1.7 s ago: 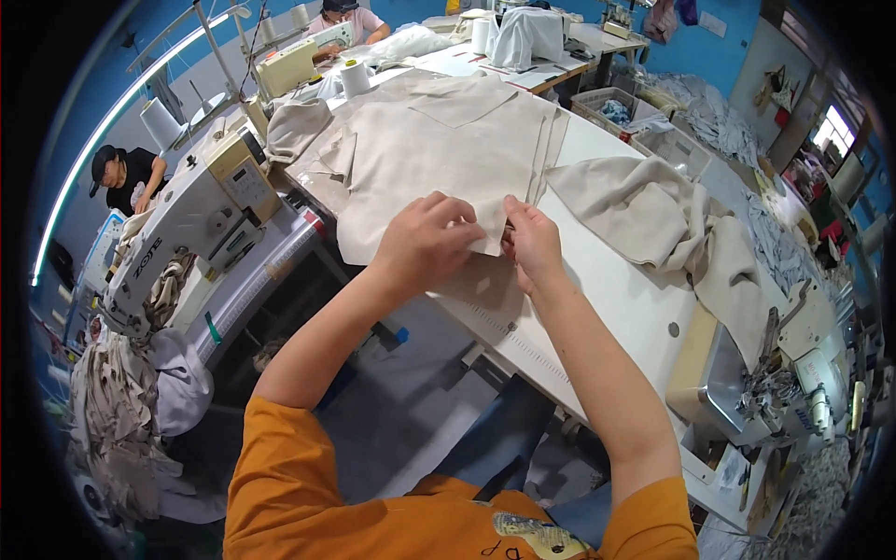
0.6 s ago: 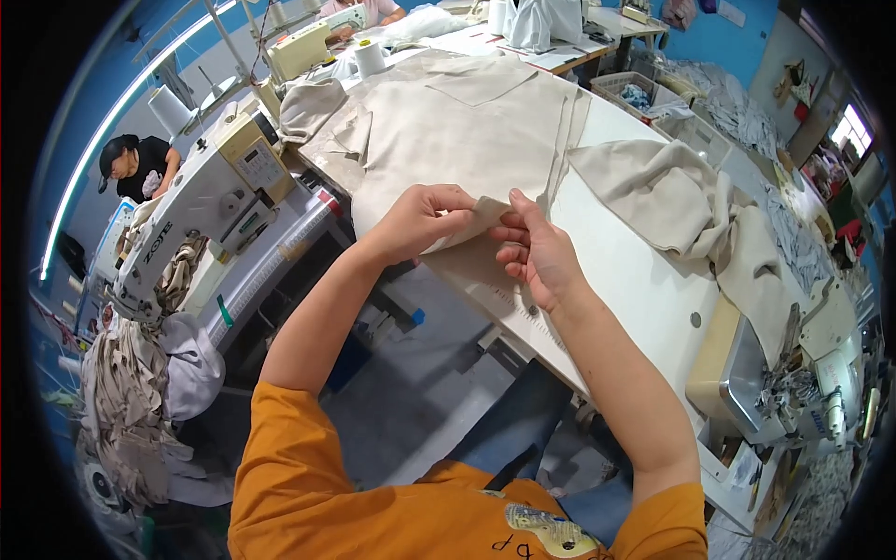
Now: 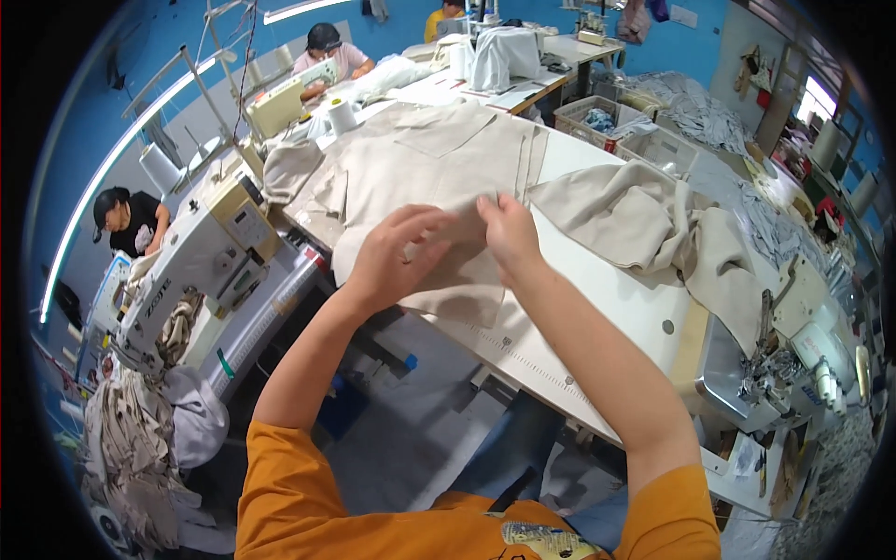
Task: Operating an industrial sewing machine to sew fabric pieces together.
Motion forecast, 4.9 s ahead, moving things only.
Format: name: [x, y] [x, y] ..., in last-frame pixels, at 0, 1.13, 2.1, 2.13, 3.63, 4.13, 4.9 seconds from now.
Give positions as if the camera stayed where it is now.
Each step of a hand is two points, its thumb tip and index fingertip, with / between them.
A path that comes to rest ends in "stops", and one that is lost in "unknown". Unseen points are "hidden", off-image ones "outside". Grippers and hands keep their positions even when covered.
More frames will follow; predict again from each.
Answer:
beige fabric garment panels: [427, 175] [702, 450] [573, 440] [583, 425] [640, 337] [652, 346] [649, 364]
left hand: [446, 248]/[452, 221] [513, 410]/[539, 368] [410, 202]/[408, 202] [423, 182]/[420, 180] [727, 385]/[721, 386] [729, 388]/[722, 386] [727, 375]/[732, 378]

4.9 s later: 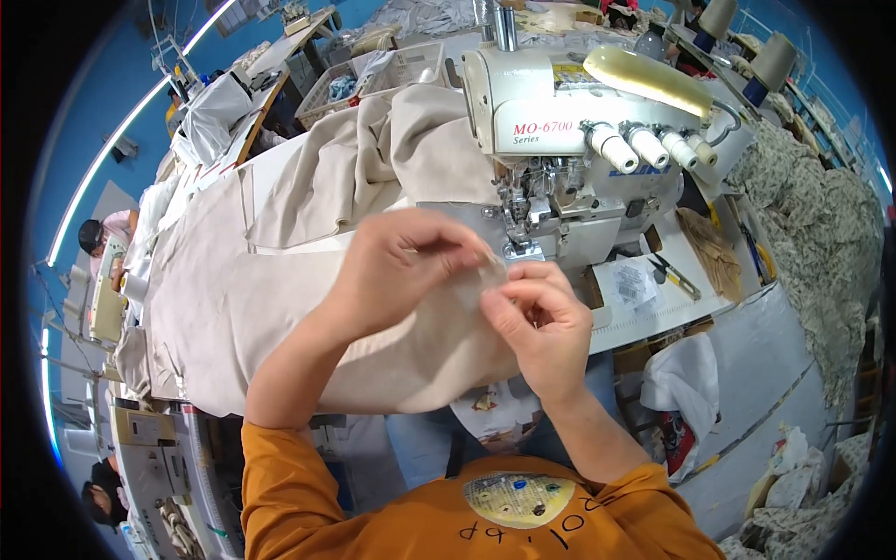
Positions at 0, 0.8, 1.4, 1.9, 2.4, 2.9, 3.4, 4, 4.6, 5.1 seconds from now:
beige fabric garment panels: [343, 329] [331, 344] [323, 362] [313, 366] [316, 354] [333, 332] [394, 353] [412, 349] [408, 345] [410, 332]
left hand: [464, 256]/[473, 254] [192, 203]/[196, 199] [183, 196]/[186, 180] [165, 234]/[161, 197] [157, 229]/[155, 203] [278, 147]/[280, 133] [500, 247]/[489, 241] [497, 254]/[502, 246] [484, 251]/[496, 242] [480, 235]/[489, 226]
right hand: [484, 305]/[490, 295] [470, 347]/[480, 339] [466, 387]/[478, 386] [449, 401]/[449, 398] [459, 365]/[460, 357] [471, 419]/[485, 413] [526, 451]/[529, 437] [530, 454]/[535, 440] [538, 455]/[541, 445] [540, 449]/[542, 442]

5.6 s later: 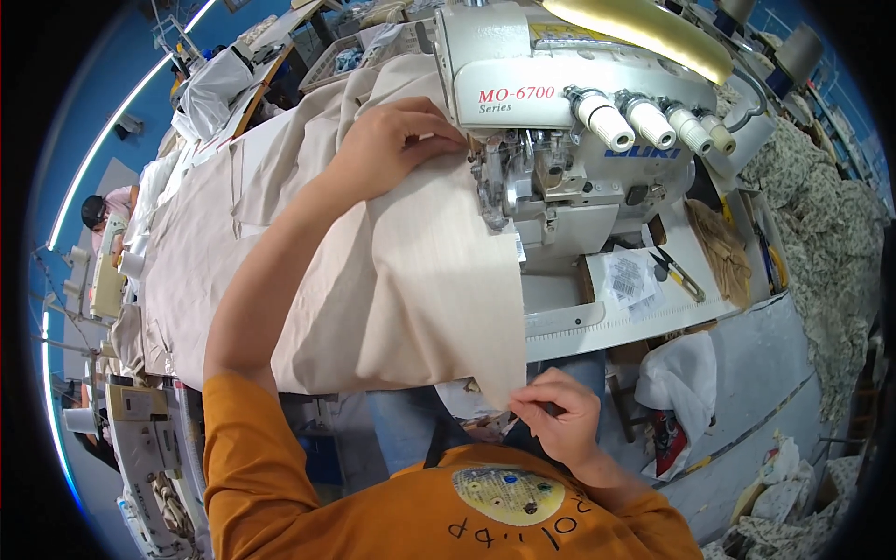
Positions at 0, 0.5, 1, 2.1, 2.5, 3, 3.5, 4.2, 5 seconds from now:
beige fabric garment panels: [385, 273] [377, 251] [377, 236] [368, 265] [354, 267] [419, 298] [349, 274] [367, 257] [368, 257]
left hand: [451, 149]/[457, 144] [429, 83]/[429, 78] [457, 316]/[485, 292] [430, 208]/[444, 185] [293, 239]/[283, 214] [363, 290]/[341, 265] [238, 239]/[229, 214] [461, 342]/[474, 301] [473, 309]/[492, 282]
right hand: [511, 405]/[515, 394] [503, 302]/[503, 285] [511, 288]/[510, 268] [477, 328]/[502, 302] [483, 340]/[500, 332] [602, 295]/[610, 285] [521, 262]/[545, 233] [480, 332]/[514, 270] [507, 309]/[522, 296]

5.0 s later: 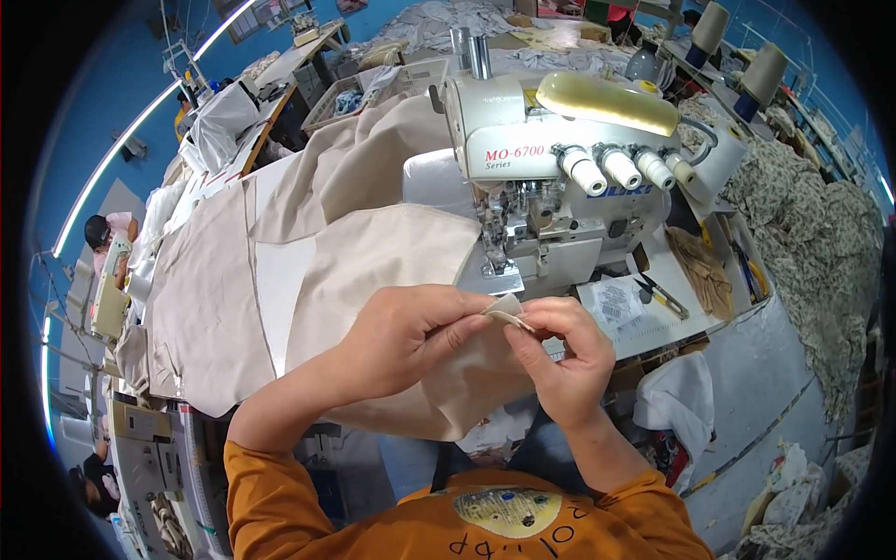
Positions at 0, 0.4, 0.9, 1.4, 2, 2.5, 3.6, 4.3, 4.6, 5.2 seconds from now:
beige fabric garment panels: [392, 287] [389, 287] [388, 293] [389, 292] [399, 340] [392, 334] [403, 340] [388, 349] [398, 345] [415, 344]
left hand: [483, 329]/[497, 307] [492, 357]/[510, 316] [493, 352]/[501, 329] [461, 323]/[469, 310] [398, 268]/[412, 260] [371, 242]/[394, 237] [400, 246]/[408, 237] [429, 255]/[433, 248] [457, 267]/[456, 258] [466, 293]/[477, 281]
right hand: [511, 329]/[523, 318] [509, 346]/[511, 333] [511, 343]/[518, 336] [487, 363]/[498, 341] [483, 383]/[496, 360] [473, 390]/[486, 382] [501, 388]/[515, 383] [507, 389]/[521, 389] [513, 397]/[522, 396] [521, 414]/[524, 405]

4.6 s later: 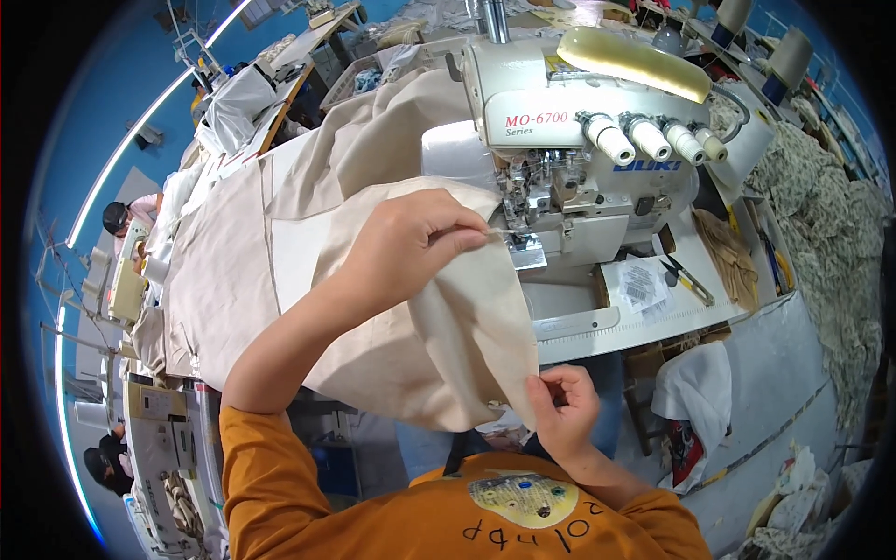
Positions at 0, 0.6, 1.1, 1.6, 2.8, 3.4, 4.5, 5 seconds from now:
beige fabric garment panels: [413, 322] [433, 318] [432, 314] [425, 307] [417, 288] [435, 304] [418, 284] [418, 284]
left hand: [474, 242]/[474, 232] [483, 269]/[495, 257] [487, 247]/[498, 238] [485, 247]/[496, 236] [340, 269]/[347, 236] [468, 239]/[488, 206] [457, 430]/[472, 425] [493, 439]/[516, 434]
right hand: [530, 379]/[540, 379] [537, 398]/[541, 389] [530, 398]/[534, 384] [533, 395]/[537, 384] [521, 366]/[523, 352] [529, 353]/[531, 339] [660, 321]/[669, 304] [635, 314]/[650, 286]

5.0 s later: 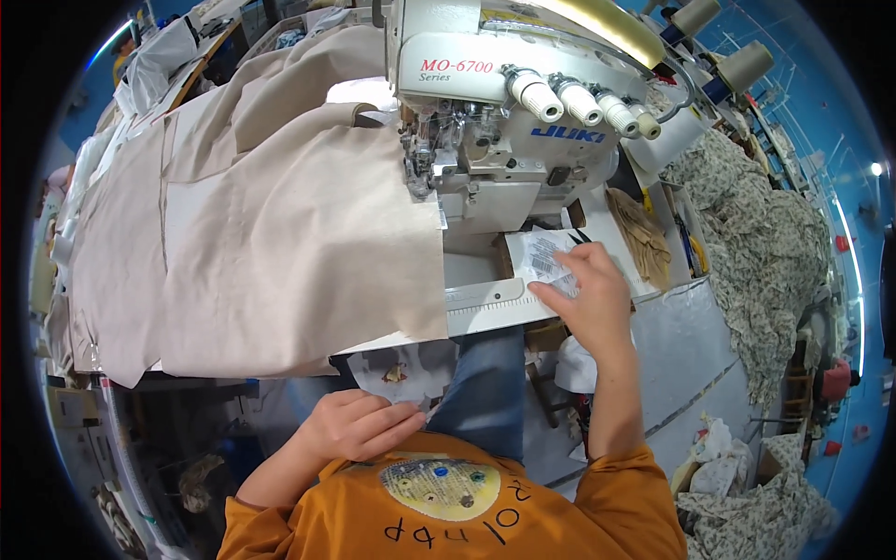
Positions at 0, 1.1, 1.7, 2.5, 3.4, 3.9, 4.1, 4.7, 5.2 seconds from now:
beige fabric garment panels: [315, 245] [315, 245] [311, 249] [311, 251] [313, 250] [302, 248] [309, 244] [294, 211] [299, 238]
white care label: [550, 260] [453, 328] [395, 404] [415, 371] [386, 341] [312, 71] [325, 98] [421, 257] [420, 225]
left hand: [397, 419]/[421, 413] [448, 371]/[450, 330] [396, 397]/[401, 386] [396, 372]/[410, 357] [379, 348]/[363, 343] [281, 77]/[284, 60] [313, 102]/[316, 92] [410, 271]/[409, 211] [399, 245]/[407, 209]
right hand: [542, 287]/[559, 259] [470, 345]/[479, 347] [458, 337]/[469, 321] [438, 345]/[438, 316] [444, 348]/[447, 343] [445, 335]/[436, 325] [445, 331]/[436, 321] [427, 292]/[464, 254] [427, 312]/[441, 276]

